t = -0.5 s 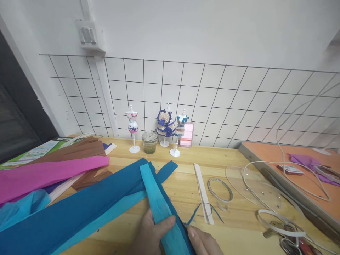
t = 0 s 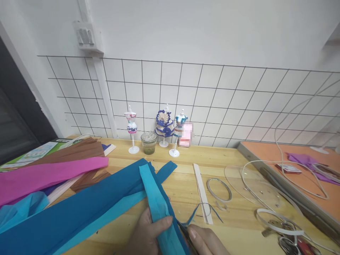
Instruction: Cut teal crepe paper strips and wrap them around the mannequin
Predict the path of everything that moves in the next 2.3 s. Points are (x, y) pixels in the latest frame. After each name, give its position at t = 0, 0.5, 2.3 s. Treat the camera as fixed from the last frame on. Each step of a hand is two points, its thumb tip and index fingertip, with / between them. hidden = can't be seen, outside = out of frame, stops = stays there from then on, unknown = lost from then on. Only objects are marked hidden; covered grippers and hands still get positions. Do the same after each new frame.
left hand: (175, 217)/(176, 205) (175, 223)/(178, 206) (179, 222)/(174, 205)

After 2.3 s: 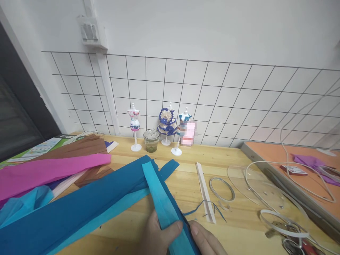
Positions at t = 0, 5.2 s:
left hand: (183, 220)/(177, 203) (174, 213)/(170, 193)

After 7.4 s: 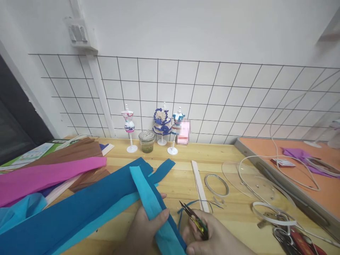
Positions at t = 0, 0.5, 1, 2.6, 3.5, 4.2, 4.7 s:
black and yellow thread snips: (195, 220) (204, 202) (192, 227) (211, 188) (202, 200) (220, 170) (219, 163)
thin teal paper trimming: (183, 208) (186, 206) (197, 209) (187, 210) (180, 210) (198, 180) (199, 178)
left hand: (168, 208)/(162, 196) (173, 209)/(172, 217) (182, 222)/(178, 223) unknown
right hand: (186, 251)/(189, 234) (201, 196)/(199, 214) (191, 220)/(189, 248) (200, 193)/(201, 193) (188, 207)/(196, 215) (212, 175)/(212, 177) (214, 172)/(220, 174)

